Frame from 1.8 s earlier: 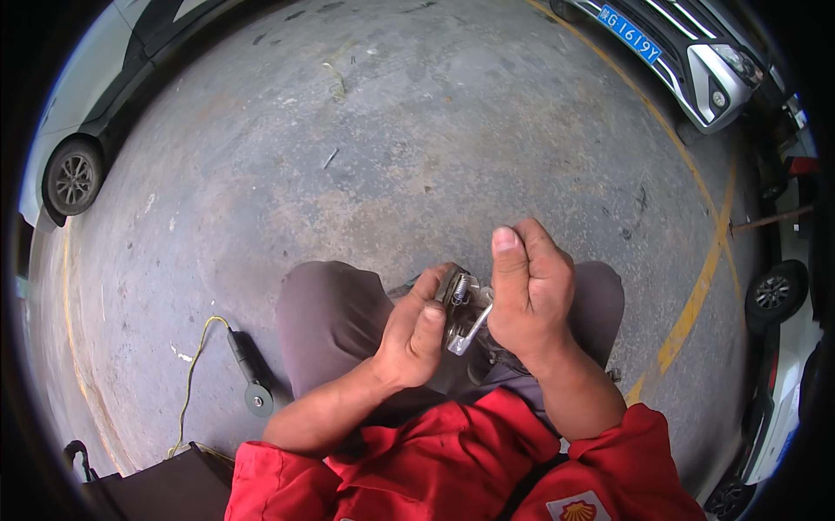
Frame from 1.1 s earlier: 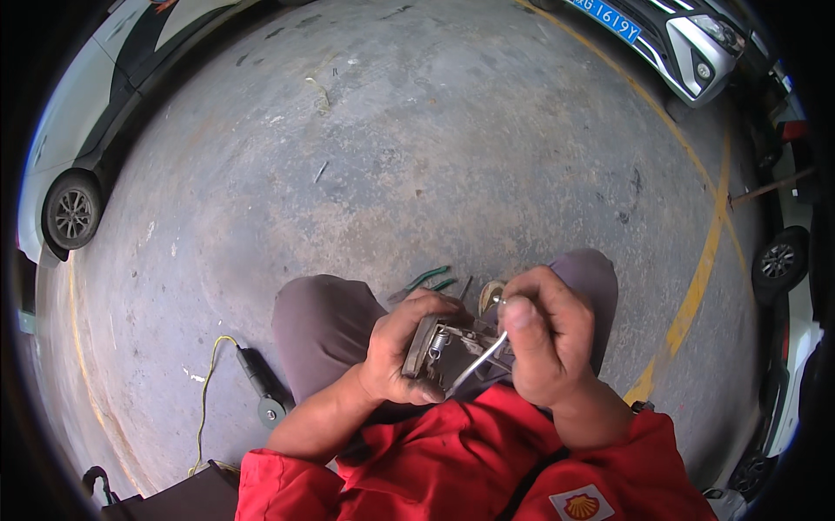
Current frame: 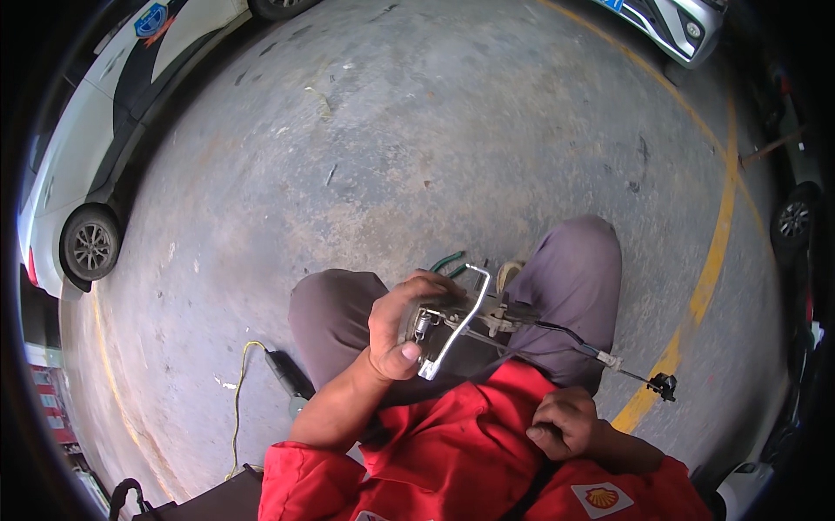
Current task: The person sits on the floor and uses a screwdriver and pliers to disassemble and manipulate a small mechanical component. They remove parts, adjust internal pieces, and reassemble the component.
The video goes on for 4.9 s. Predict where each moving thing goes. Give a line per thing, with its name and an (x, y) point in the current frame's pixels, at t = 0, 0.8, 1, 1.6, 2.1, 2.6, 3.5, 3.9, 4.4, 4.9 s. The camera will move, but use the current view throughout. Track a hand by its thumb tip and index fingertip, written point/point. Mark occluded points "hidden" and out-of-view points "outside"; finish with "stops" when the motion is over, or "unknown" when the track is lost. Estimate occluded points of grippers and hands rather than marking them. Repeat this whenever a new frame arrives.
metal car door latch assembly with rods: (450, 320) (449, 300) (443, 302) (382, 270) (401, 301) (423, 319) (426, 344) stops
green-handled needle-nose pliers: hidden hidden hidden (554, 284) (554, 284) (632, 380) (559, 311) (532, 320) (534, 334) (535, 334)
left hand: (416, 349)/(443, 288) (417, 313)/(435, 267) (410, 312)/(429, 265) (316, 270)/(360, 235) (353, 301)/(371, 267) (399, 337)/(404, 290) (418, 360)/(418, 311) (425, 361)/(419, 310) (432, 362)/(423, 313) (439, 364)/(424, 317)
right hand: (523, 433)/(538, 423) (561, 419)/(568, 418) (579, 409)/(583, 412) (576, 370)/(581, 375) (551, 313)/(565, 301) (631, 372)/(631, 383) (612, 347)/(593, 313) (570, 365)/(550, 322) (575, 366)/(565, 336) (579, 358)/(574, 340)

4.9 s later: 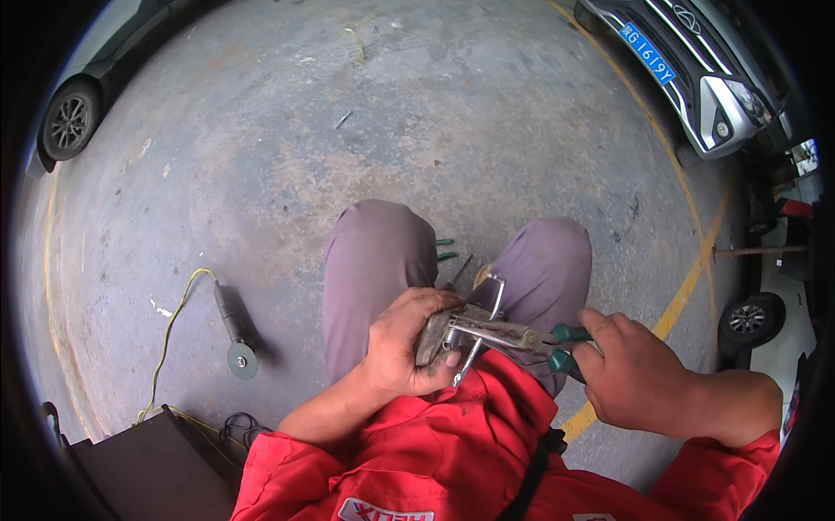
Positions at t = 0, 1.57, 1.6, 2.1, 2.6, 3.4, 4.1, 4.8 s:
metal car door latch assembly with rods: (453, 335) (459, 323) (458, 323) (455, 320) (461, 314) (455, 296) (452, 298) (468, 312)
green-handled needle-nose pliers: (538, 343) (525, 323) (524, 324) (525, 321) (516, 321) (506, 302) (526, 299) (524, 319)
left hand: (465, 357)/(450, 301) (453, 329)/(450, 288) (454, 329)/(450, 287) (457, 329)/(446, 291) (453, 319)/(447, 290) (440, 278)/(451, 268) (444, 294)/(438, 270) (464, 324)/(461, 284)
right hand: (592, 373)/(592, 355) (602, 333)/(607, 319) (603, 333)/(607, 319) (586, 343)/(599, 342) (587, 356)/(588, 350) (592, 354)/(592, 346) (611, 320)/(618, 302) (604, 340)/(608, 318)

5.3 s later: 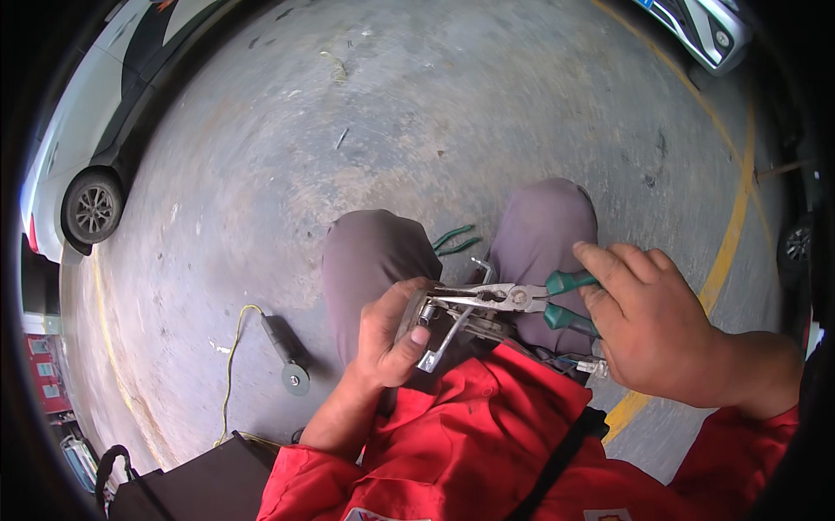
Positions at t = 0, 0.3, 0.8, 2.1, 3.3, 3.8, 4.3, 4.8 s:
metal car door latch assembly with rods: (438, 317) (436, 318) (439, 312) (447, 305) (454, 304) (452, 302) (455, 298) (458, 298)
green-handled needle-nose pliers: (532, 298) (533, 303) (522, 317) (525, 309) (528, 288) stops
left hand: (425, 329)/(432, 285) (426, 331)/(433, 286) (430, 320)/(432, 284) (442, 312)/(435, 286) (462, 313)/(464, 293) stops
right hand: (602, 314)/(600, 293) (599, 317)/(599, 294) (570, 348)/(567, 322) (569, 310)/(564, 297) (567, 297)/(542, 263) (564, 300)/(545, 269) (562, 299)/(552, 278) (561, 295)/(554, 278)

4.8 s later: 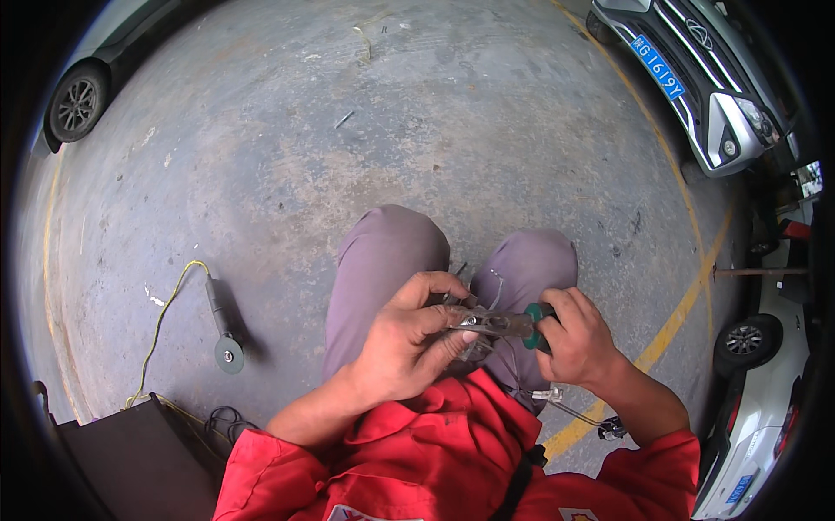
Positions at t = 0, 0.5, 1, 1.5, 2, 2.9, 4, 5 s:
metal car door latch assembly with rods: (470, 326) (470, 326) (466, 322) (462, 322) (466, 319) (448, 311) (429, 311) (443, 320)
green-handled needle-nose pliers: (519, 326) (520, 325) (562, 330) (556, 320) (559, 318) (519, 296) (539, 299) (525, 314)
left hand: (471, 338)/(476, 322) (472, 336)/(471, 322) (471, 326)/(470, 310) (470, 324)/(470, 307) (471, 320)/(468, 306) (437, 312)/(433, 273) (415, 317)/(417, 273) (434, 325)/(421, 304)
right hand: (546, 340)/(545, 324) (548, 341)/(544, 319) (604, 357)/(606, 338) (610, 327)/(612, 309) (611, 321)/(612, 301) (574, 320)/(577, 314) (581, 328)/(587, 316) (571, 345)/(573, 335)

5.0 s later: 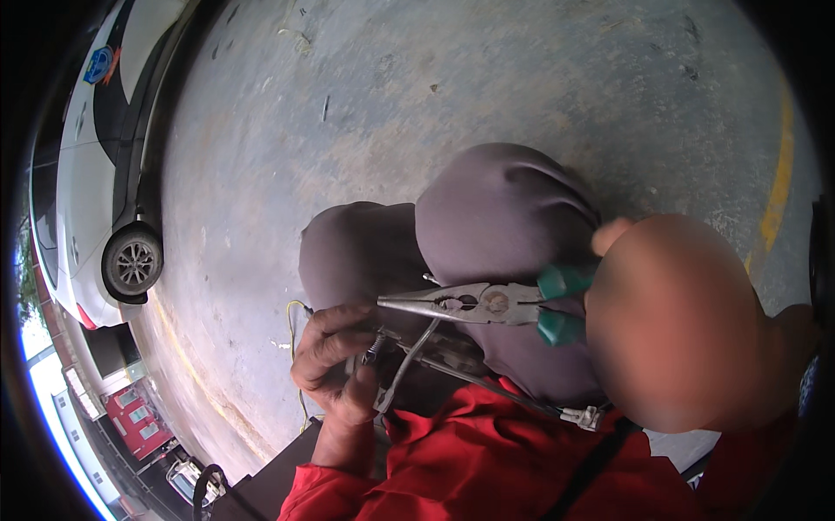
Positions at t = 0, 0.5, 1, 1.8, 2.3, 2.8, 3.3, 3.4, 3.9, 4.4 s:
metal car door latch assembly with rods: (398, 354) (392, 390) (417, 426) (427, 430) (426, 426) (425, 425) (413, 436) (406, 429) (414, 378) (415, 381)
green-handled needle-nose pliers: (511, 303) (551, 356) (530, 440) (539, 445) (545, 448) (548, 448) (556, 431) (534, 410) (476, 307) (521, 351)
left hand: (371, 377)/(367, 344) (387, 413)/(350, 372) (413, 463)/(398, 424) (432, 467)/(420, 439) (436, 466)/(422, 438) (435, 462)/(426, 437) (420, 470)/(412, 427) (391, 450)/(404, 403) (306, 343)/(394, 331) (333, 396)/(401, 340)
right hand: (614, 329)/(615, 308) (595, 410)/(588, 372) (571, 462)/(564, 436) (572, 473)/(564, 448) (578, 479)/(570, 452) (579, 482)/(574, 456) (570, 480)/(563, 456) (548, 468)/(539, 441) (506, 386)/(504, 358) (555, 419)/(557, 391)

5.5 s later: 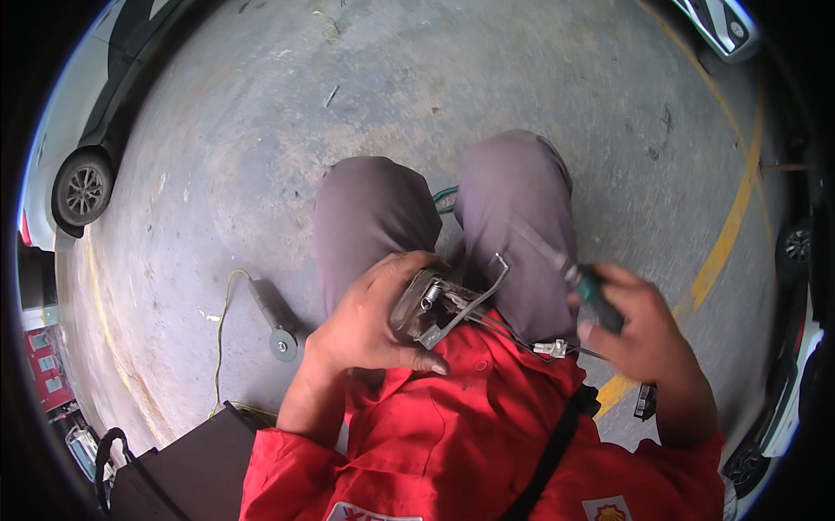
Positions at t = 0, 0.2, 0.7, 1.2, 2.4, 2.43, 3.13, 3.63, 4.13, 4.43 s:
metal car door latch assembly with rods: (433, 305) (441, 304) (446, 291) (448, 286) (467, 280) (467, 282) (467, 280) (480, 280) (474, 291) (470, 324)
green-handled needle-nose pliers: (569, 268) (591, 175) hidden hidden hidden hidden hidden hidden hidden hidden
left hand: (439, 370)/(436, 261) (439, 377)/(442, 260) (427, 385)/(456, 245) (416, 353)/(466, 237) (453, 240)/(481, 241) (453, 241)/(481, 241) (461, 229)/(478, 242) (484, 209)/(479, 240) (461, 322)/(475, 246) (468, 373)/(508, 289)
right hand: (588, 323)/(584, 297) (595, 223)/(599, 219) (589, 169)/(587, 180) (538, 241)/(526, 240) (547, 230)/(532, 219) (545, 234)/(532, 223) (534, 224)/(525, 219) (404, 380)/(402, 365) (509, 324)/(527, 280) (521, 361)/(516, 302)

